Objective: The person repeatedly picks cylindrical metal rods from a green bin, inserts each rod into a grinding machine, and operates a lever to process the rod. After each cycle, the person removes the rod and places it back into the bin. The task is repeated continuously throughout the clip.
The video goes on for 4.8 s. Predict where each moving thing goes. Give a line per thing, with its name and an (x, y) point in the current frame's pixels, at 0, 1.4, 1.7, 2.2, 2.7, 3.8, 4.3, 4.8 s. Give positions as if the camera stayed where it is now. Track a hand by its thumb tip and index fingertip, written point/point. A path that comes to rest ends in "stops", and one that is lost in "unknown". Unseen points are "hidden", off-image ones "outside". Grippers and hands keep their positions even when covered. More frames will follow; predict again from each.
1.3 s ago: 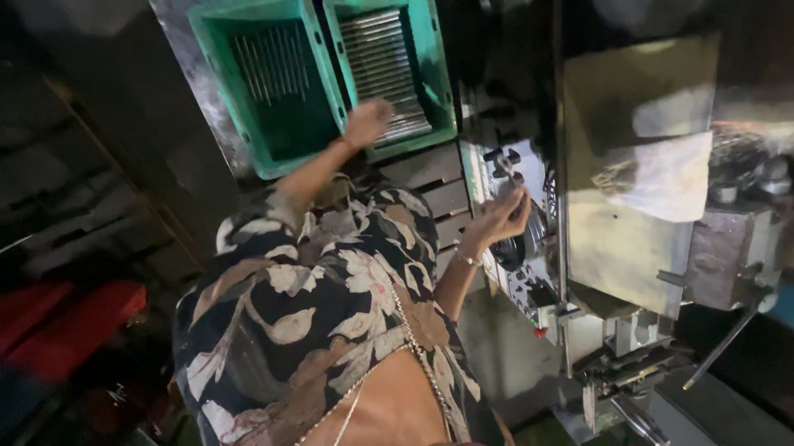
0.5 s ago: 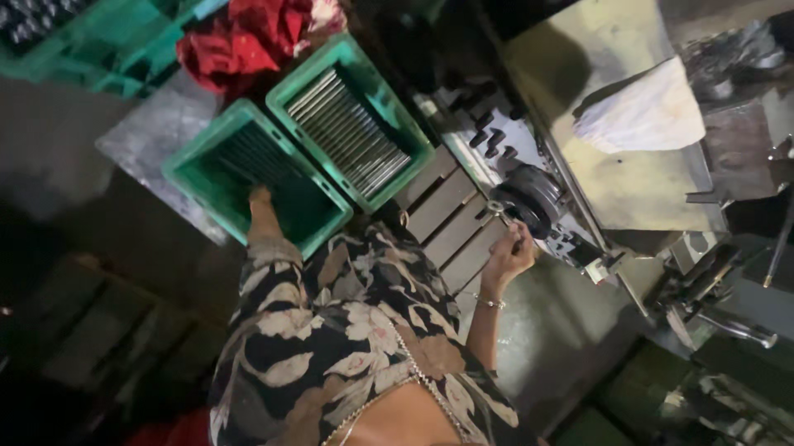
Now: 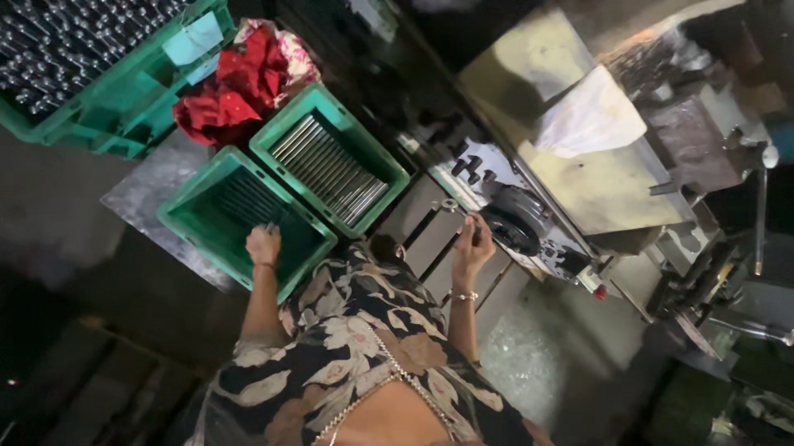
ring-shaped metal clamp with screw handle: (457, 209) (522, 226) (520, 231) (563, 255) (596, 277) (463, 135) (473, 121) (676, 56)
cylindrical steel rod: (269, 228) (513, 220) (486, 231) (558, 249) (587, 259) (456, 181) (459, 160) (630, 96)
left hand: (280, 215)/(274, 221) (524, 239)/(525, 225) (528, 235)/(522, 233) (582, 272)/(573, 260) (607, 281)/(599, 275) (468, 135)/(455, 151) (478, 109)/(468, 119) (694, 56)/(680, 60)
right hand: (468, 219)/(469, 214) (538, 234)/(519, 242) (522, 250)/(528, 252) (565, 273)/(575, 272) (582, 303)/(572, 299) (554, 235)/(553, 248) (584, 212)/(579, 224) (766, 232)/(748, 240)

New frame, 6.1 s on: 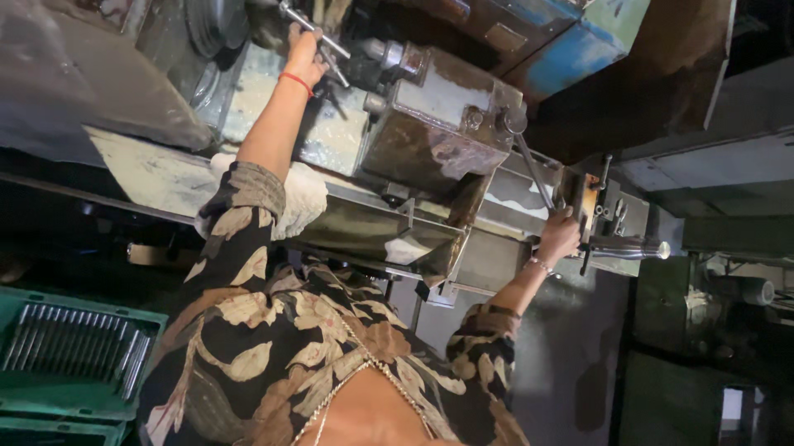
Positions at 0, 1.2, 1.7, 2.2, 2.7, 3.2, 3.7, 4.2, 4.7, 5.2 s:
ring-shaped metal clamp with screw handle: (287, 9) (275, 15) (272, 19) (251, 92) (226, 175) (186, 237) (232, 276) (280, 317) (192, 299) (175, 317)
cylindrical steel rod: (333, 67) (325, 28) (323, 28) (344, 38) hidden hidden hidden hidden hidden hidden
cylindrical steel rod: (319, 35) (313, 31) (312, 30) (340, 53) (215, 182) (185, 239) (329, 279) (327, 314) (246, 290) (165, 322)
long metal tailstock lever: (533, 171) (539, 169) (535, 172) (546, 185) stops
small flat metal snap gauge: (408, 211) (408, 211) (408, 211) (408, 211) (408, 211) (409, 198) (356, 282) (368, 300) (394, 283) (394, 238)
left hand: (329, 9)/outside outside outside outside/(304, 23) (244, 184)/(238, 186) (206, 225)/(208, 243) (315, 253)/(324, 240) (302, 284)/(304, 278) (201, 276)/(208, 281) (194, 314)/(182, 319)
right hand: (572, 199)/(564, 217) (580, 192)/(573, 207) (570, 199)/(567, 208) (469, 302)/(460, 299) (480, 267)/(472, 273) (413, 186)/(415, 201) (351, 275)/(359, 275) (367, 305)/(371, 306) (405, 277)/(402, 271) (375, 227)/(369, 223)

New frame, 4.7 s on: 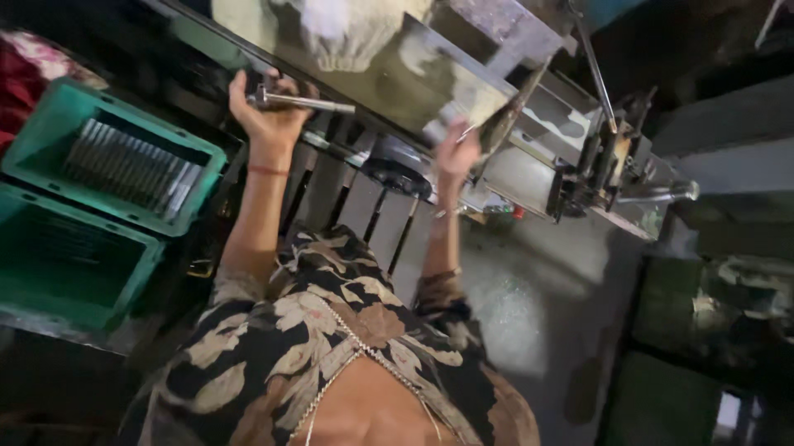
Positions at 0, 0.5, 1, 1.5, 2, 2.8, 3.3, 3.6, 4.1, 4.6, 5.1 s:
ring-shaped metal clamp with screw handle: (261, 95) (246, 100) (170, 129) (118, 143) (101, 118) (269, 144) (289, 189) (284, 183) (269, 156) (315, 157) (365, 150)
cylindrical steel rod: (308, 103) (237, 102) (159, 132) (104, 149) (97, 130) hidden hidden hidden hidden hidden hidden
cylindrical steel rod: hidden hidden hidden hidden hidden hidden hidden (57, 231) (145, 152) (302, 152) (353, 142)
small flat metal snap gauge: (444, 124) (462, 60) (468, 67) stops
left hand: (273, 75)/(278, 81) (264, 99)/(251, 108) (180, 110)/(178, 139) (124, 122)/(118, 141) (110, 112)/(124, 125) (69, 207)/(68, 211) (94, 240)/(91, 247) (65, 198)/(64, 203) (119, 121)/(146, 128) (317, 165)/(316, 143) (377, 158)/(368, 149)
right hand: (456, 117)/(451, 118) (443, 42)/(434, 49) (216, 118)/(212, 131) (153, 118)/(143, 128) (119, 103)/(118, 95) (291, 155)/(288, 151) (306, 204)/(306, 199) (302, 197)/(302, 192) (292, 171)/(291, 164) (347, 174)/(337, 167) (393, 172)/(388, 176)

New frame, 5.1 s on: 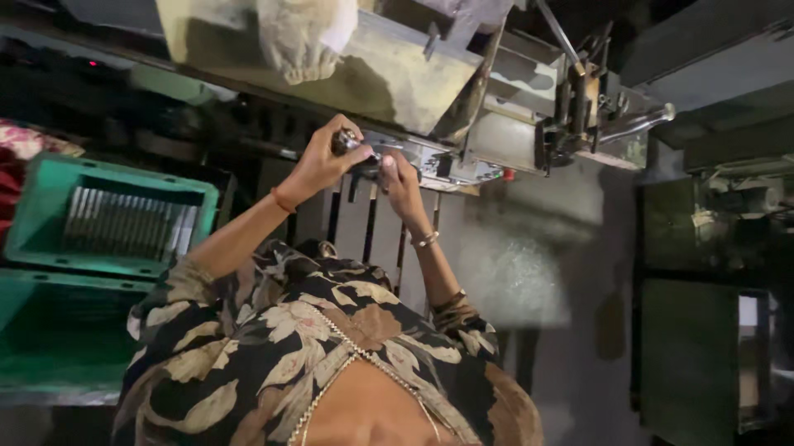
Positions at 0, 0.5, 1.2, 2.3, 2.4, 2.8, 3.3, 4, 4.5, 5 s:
ring-shaped metal clamp with screw handle: (356, 145) (394, 143) (395, 90) outside outside hidden hidden outside outside outside
cylindrical steel rod: (344, 139) (384, 140) (381, 80) outside outside outside outside outside outside outside
long metal tailstock lever: (560, 35) (560, 35) (560, 35) (560, 35) (541, 10) (539, 27) stops
left hand: (370, 149)/(359, 143) (410, 145)/(402, 140) (402, 88)/(397, 88) outside outside outside outside outside outside outside
right hand: (387, 160)/(383, 164) (417, 159)/(414, 148) (406, 124)/(397, 138) (529, 7)/(534, 17) (566, 9)/(577, 21) (576, 41)/(575, 64) (585, 39)/(580, 61) (587, 38)/(583, 57) (587, 39)/(580, 59) (577, 55)/(572, 74)

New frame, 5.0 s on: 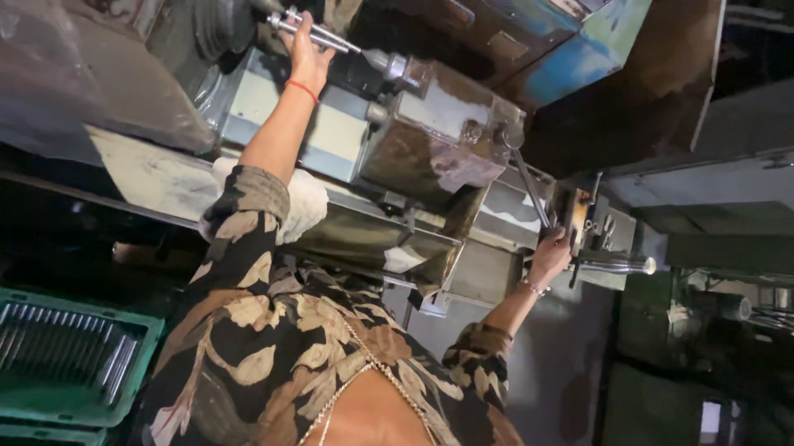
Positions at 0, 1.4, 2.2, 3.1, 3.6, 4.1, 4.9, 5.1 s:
ring-shaped metal clamp with screw handle: (277, 21) (274, 22) hidden (117, 286) (293, 285) (259, 327) (104, 346) (122, 339)
cylindrical steel rod: (313, 37) (311, 39) (340, 62) (64, 334) (282, 279) (249, 323) (119, 344) (105, 373)
cylindrical steel rod: (329, 36) (328, 37) (351, 53) hidden hidden hidden hidden hidden
long metal tailstock lever: (530, 188) (530, 193) (535, 211) stops
left hand: outside outside (324, 11)/(313, 18) (137, 283)/(100, 288) (310, 271)/(297, 286) (280, 310)/(260, 327) (141, 337)/(148, 346) (111, 343)/(111, 342)
right hand: (564, 223)/(557, 233) (546, 230)/(549, 233) (454, 299)/(440, 297) (392, 288)/(385, 288) (331, 288)/(318, 294) (297, 316)/(285, 312) (135, 339)/(133, 330) (172, 333)/(173, 323)

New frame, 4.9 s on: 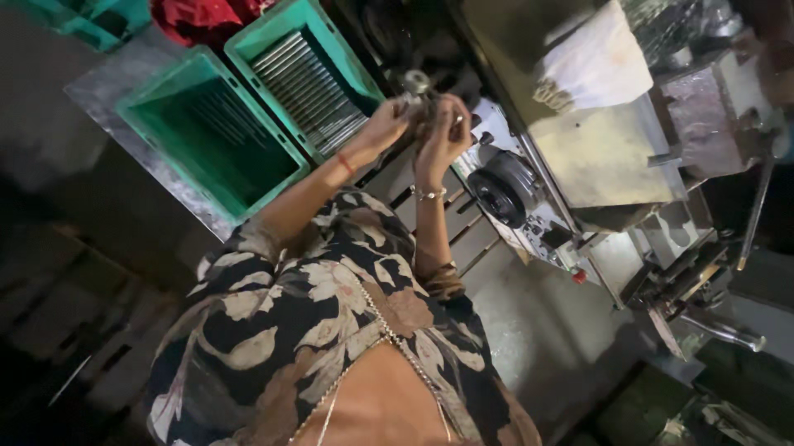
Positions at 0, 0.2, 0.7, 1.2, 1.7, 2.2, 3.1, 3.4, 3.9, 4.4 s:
ring-shaped metal clamp with screw handle: (419, 89) (446, 91) (460, 198) (443, 203) (446, 208) (447, 205) (443, 203) (443, 207) (438, 221) (441, 213)
cylindrical steel rod: (403, 102) (342, 126) (330, 103) (352, 126) hidden hidden hidden hidden hidden hidden
left hand: (426, 105)/(415, 119) (366, 105)/(358, 106) (354, 105)/(350, 100) (380, 136)/(387, 116) (359, 142)/(334, 83) (356, 141)/(338, 87) (345, 98)/(333, 54) (327, 75)/(330, 67) (348, 66)/(349, 66) (350, 118)/(351, 110)
right hand: (449, 97)/(448, 91) (469, 113)/(471, 107) (467, 211)/(468, 207) (453, 215)/(454, 211) (454, 218)/(454, 215) (455, 215)/(455, 212) (450, 214)/(451, 210) (450, 219)/(451, 215) (446, 232)/(448, 230) (448, 224)/(450, 220)

